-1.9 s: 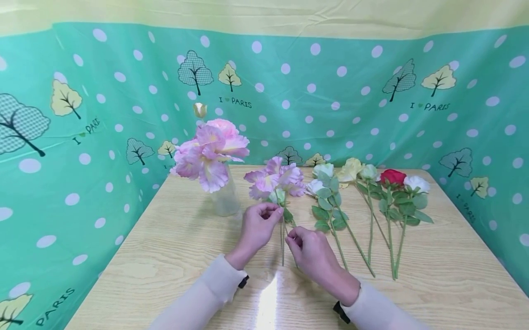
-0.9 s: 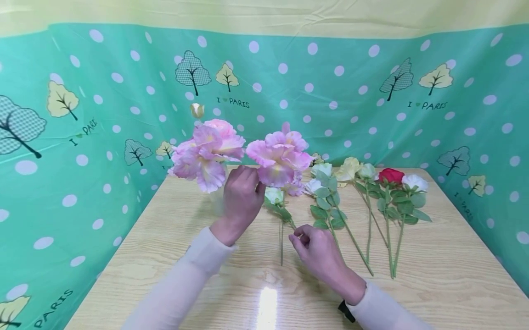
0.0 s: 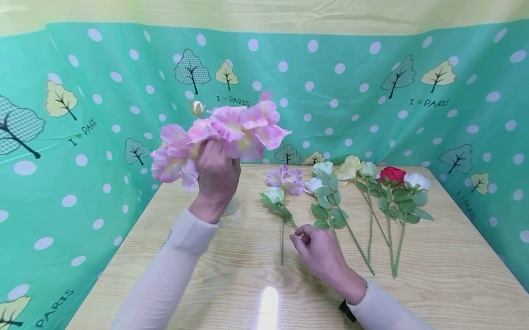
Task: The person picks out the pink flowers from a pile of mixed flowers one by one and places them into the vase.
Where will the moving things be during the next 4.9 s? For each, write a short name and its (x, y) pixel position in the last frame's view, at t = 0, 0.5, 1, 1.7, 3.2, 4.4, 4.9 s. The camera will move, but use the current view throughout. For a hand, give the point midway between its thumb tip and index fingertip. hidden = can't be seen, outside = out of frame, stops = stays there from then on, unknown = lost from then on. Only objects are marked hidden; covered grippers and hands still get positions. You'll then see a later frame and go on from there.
pink-purple artificial iris flower: (246, 133) (231, 138) (222, 140) (224, 145) stops
left hand: (227, 145) (218, 153) (213, 166) (219, 171) (260, 212) (259, 218) (259, 221)
right hand: (290, 239) (291, 240) (291, 240) (293, 239) (290, 236) (280, 247) (281, 249)

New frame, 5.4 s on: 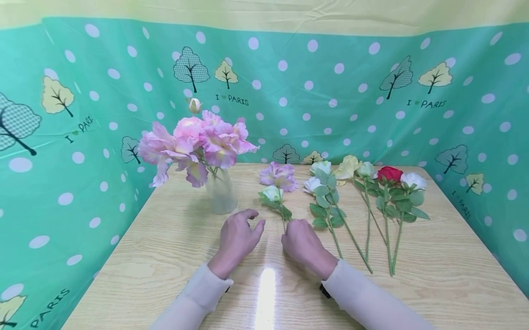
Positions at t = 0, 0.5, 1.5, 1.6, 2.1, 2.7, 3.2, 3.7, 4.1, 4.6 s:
pink-purple artificial iris flower: (279, 180) (280, 169) (276, 160) (275, 160) (264, 166) (258, 172) (272, 160) (288, 154) (293, 155) (296, 158)
left hand: (259, 220) (261, 221) (262, 218) (262, 217) (263, 213) (265, 208) (271, 202) (276, 196) (271, 191) (262, 187)
right hand: (287, 243) (289, 235) (285, 238) (283, 239) (276, 247) (271, 254) (270, 251) (271, 249) (276, 245) (281, 240)

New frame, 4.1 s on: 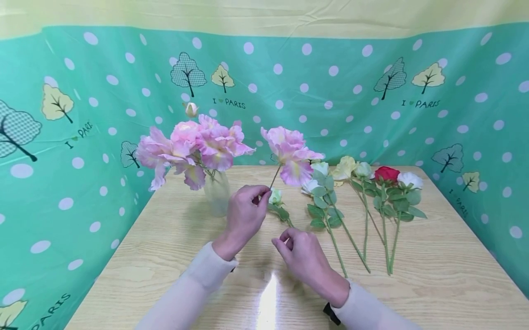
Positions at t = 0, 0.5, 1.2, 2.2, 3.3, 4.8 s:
pink-purple artificial iris flower: (289, 157) (292, 159) (297, 158) (217, 117) (173, 115) (197, 139)
left hand: (267, 192) (258, 188) (246, 176) (205, 148) (194, 146) (203, 162)

